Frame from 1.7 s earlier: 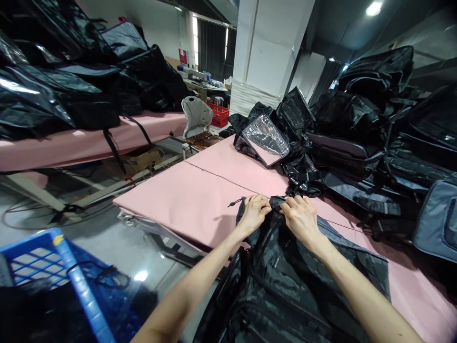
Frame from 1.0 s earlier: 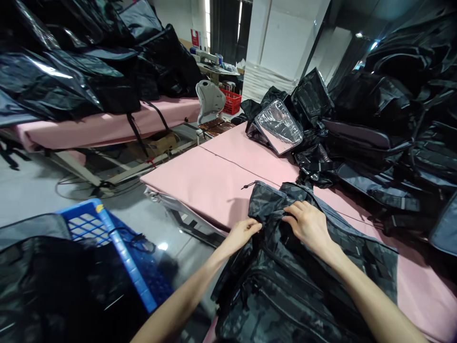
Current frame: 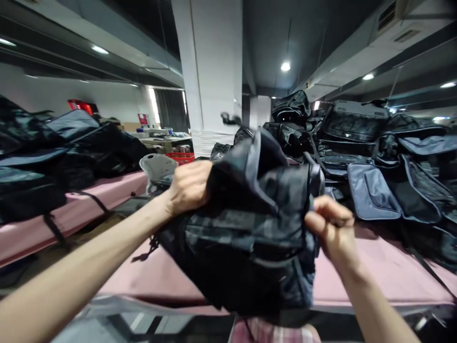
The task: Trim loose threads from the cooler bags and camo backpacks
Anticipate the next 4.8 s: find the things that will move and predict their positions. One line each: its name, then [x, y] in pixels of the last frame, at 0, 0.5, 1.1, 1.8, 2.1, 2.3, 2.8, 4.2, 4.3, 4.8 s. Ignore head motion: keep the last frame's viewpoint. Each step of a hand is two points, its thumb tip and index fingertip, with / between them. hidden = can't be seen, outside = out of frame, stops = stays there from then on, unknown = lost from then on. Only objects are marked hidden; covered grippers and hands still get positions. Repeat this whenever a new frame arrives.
camo backpack with grey lining: [243, 233] [259, 245] [255, 238] [252, 232] [250, 231] [249, 231] [250, 229] [244, 231] stops
small black thread snips: hidden [326, 266] [322, 243] [311, 232] [311, 231] [309, 231] [304, 223] [278, 212] [277, 211] [279, 207]
left hand: [223, 193]/[211, 199] [235, 213]/[243, 211] [275, 237]/[275, 238] [276, 238]/[275, 240] [276, 238]/[275, 241] [276, 238]/[275, 241] [276, 238]/[275, 242] stops
right hand: [301, 218]/[305, 218] [315, 256]/[310, 256] [317, 245]/[317, 232] [304, 233]/[304, 232] [306, 232]/[305, 231] [304, 232]/[303, 232] [298, 224]/[298, 226] [281, 211]/[282, 211] stops

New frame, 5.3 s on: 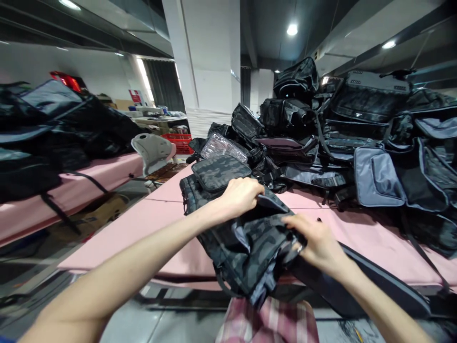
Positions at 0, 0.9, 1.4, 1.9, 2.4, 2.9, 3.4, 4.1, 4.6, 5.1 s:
camo backpack with grey lining: [239, 227] [242, 222] [239, 218] [238, 219] [239, 219] [238, 219] [236, 219] [239, 219] [281, 215] [279, 210]
small black thread snips: [296, 242] [293, 251] [262, 248] [262, 249] [262, 244] [266, 242] [263, 240] [282, 233] hidden hidden
left hand: [254, 196]/[260, 195] [236, 242]/[230, 252] [232, 251]/[226, 257] [232, 252]/[227, 258] [231, 252]/[226, 259] [229, 253]/[224, 260] [228, 254]/[224, 259] [232, 247]/[234, 250] [272, 142]/[276, 147] [218, 194]/[222, 198]
right hand: [295, 235]/[284, 220] [281, 252]/[277, 251] [260, 250]/[261, 249] [261, 248]/[261, 252] [260, 246]/[260, 246] [262, 244]/[262, 244] [259, 242]/[259, 244] [279, 242]/[276, 243] unknown

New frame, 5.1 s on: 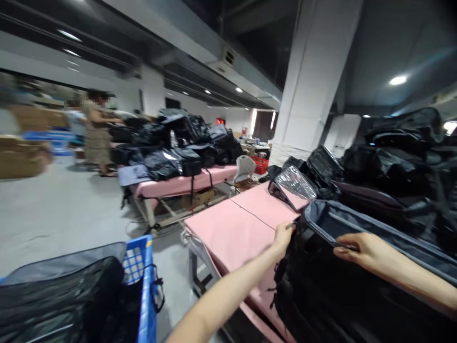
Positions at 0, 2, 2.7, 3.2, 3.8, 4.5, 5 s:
camo backpack with grey lining: [364, 281] [368, 335] outside outside [374, 316] [365, 309] [366, 318]
small black thread snips: hidden hidden [295, 234] [294, 235] [300, 213] [294, 213] [294, 215]
left hand: [293, 224]/[295, 230] [336, 320]/outside [281, 251]/[269, 258] [285, 264]/[285, 263] [282, 226]/[283, 224] [291, 220]/[281, 226] [290, 226]/[286, 230]

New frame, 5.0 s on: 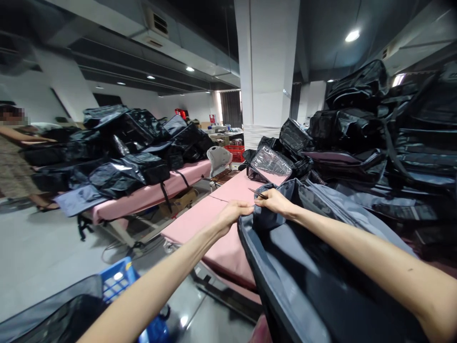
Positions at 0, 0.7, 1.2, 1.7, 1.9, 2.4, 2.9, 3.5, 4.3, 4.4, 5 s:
camo backpack with grey lining: [328, 267] [325, 284] [318, 284] [327, 288] [332, 290] [331, 284] [328, 279] [329, 285] [322, 272] [323, 272] [326, 279]
small black thread snips: [261, 196] [299, 184] [303, 192] [405, 232] [403, 225] [350, 209] [341, 203] [341, 209] [364, 214] [364, 214] [391, 225]
left hand: [255, 209]/[253, 213] [272, 200]/[276, 191] [289, 187]/[287, 193] [303, 190]/[306, 187] [329, 207]/[329, 207] [323, 206]/[314, 205] [320, 203]/[313, 205] [320, 204]/[317, 208] [339, 215]/[333, 210] [341, 212]/[335, 212] [363, 241]/[341, 227]
right hand: [254, 201]/[258, 206] [295, 199]/[292, 198] [296, 204]/[295, 197] [400, 246]/[397, 247] [393, 244]/[401, 247] [355, 216]/[353, 208] [356, 210]/[354, 216] [346, 210]/[347, 210] [376, 217]/[375, 215] [375, 217]/[375, 215] [385, 229]/[389, 224]

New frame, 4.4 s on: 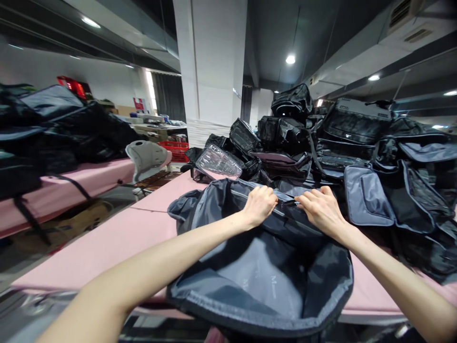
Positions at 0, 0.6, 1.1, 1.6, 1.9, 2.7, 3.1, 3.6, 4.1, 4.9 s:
camo backpack with grey lining: [261, 259] [264, 264] [275, 266] [267, 271] [268, 267] [273, 267] [271, 270] [271, 270] [268, 269] [266, 266]
small black thread snips: [291, 202] [308, 208] [313, 209] [298, 226] [291, 237] [297, 221] [290, 215] [295, 216] [275, 209] [280, 208]
left hand: [276, 203]/[272, 204] [291, 224]/[277, 216] [245, 200]/[244, 203] [263, 203]/[266, 204] [266, 208]/[266, 209] [265, 210]/[265, 213] [265, 212]/[265, 214] [263, 209]/[265, 212] [259, 201]/[258, 208] [249, 196]/[248, 200]
right hand: [297, 203]/[298, 202] [304, 212]/[307, 207] [307, 212]/[309, 216] [306, 221]/[288, 214] [305, 227]/[285, 223] [296, 225]/[289, 213] [289, 216]/[290, 215] [291, 215]/[291, 219] [275, 209]/[276, 210] [286, 205]/[286, 205]

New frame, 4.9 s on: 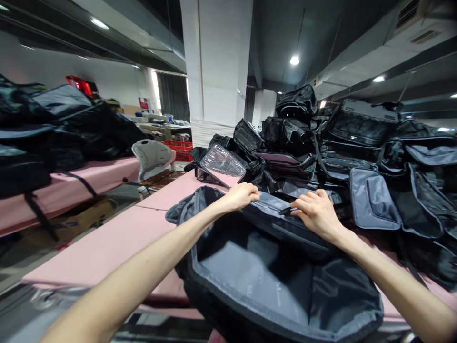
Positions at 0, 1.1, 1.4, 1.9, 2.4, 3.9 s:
camo backpack with grey lining: [275, 269] [275, 269] [247, 261] [274, 246] [277, 245] [279, 246]
small black thread snips: [288, 210] [316, 213] [362, 201] [316, 256] [334, 244] [306, 219]
left hand: [257, 197]/[256, 201] [283, 226]/[284, 214] [275, 202]/[271, 200] [240, 197]/[235, 201] [250, 192]/[250, 191] [271, 207]/[269, 212]
right hand: [294, 207]/[295, 207] [322, 213]/[320, 213] [365, 205]/[363, 201] [321, 247]/[306, 233] [343, 239]/[326, 228] [310, 219]/[310, 216]

